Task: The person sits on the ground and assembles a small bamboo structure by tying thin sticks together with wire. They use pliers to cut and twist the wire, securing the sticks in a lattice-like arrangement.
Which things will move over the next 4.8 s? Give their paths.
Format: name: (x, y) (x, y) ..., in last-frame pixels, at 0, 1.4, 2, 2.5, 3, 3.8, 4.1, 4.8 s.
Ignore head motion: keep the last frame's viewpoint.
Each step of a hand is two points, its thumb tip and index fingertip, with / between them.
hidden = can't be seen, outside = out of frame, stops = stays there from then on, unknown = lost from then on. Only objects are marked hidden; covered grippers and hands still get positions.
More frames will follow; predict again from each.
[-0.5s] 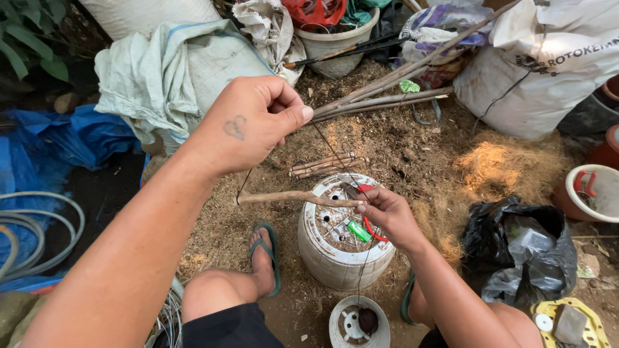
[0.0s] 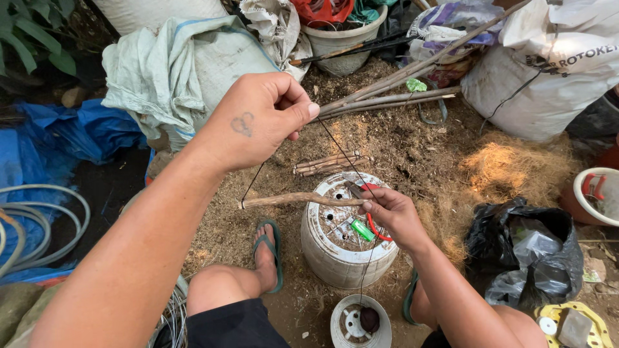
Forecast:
short wooden stick: (304, 197) (301, 201) (306, 205) (319, 206) (339, 211) (309, 213) (309, 221) (304, 225)
thin black tying wire: (326, 129) (323, 125) (258, 176) (377, 257) (377, 251) (340, 116) (325, 118) (265, 143)
left hand: (316, 109)/(307, 115) (312, 107)/(304, 112) (266, 129)/(263, 128) (293, 201)/(290, 180) (357, 216)/(362, 215) (324, 101)/(321, 100) (306, 100)/(301, 96) (285, 91)/(278, 90)
right hand: (367, 205)/(362, 196) (362, 211)/(357, 200) (361, 212)/(359, 203) (362, 212)/(358, 203) (361, 217)/(356, 211) (372, 205)/(367, 201) (374, 208)/(369, 201) (369, 213)/(364, 207)

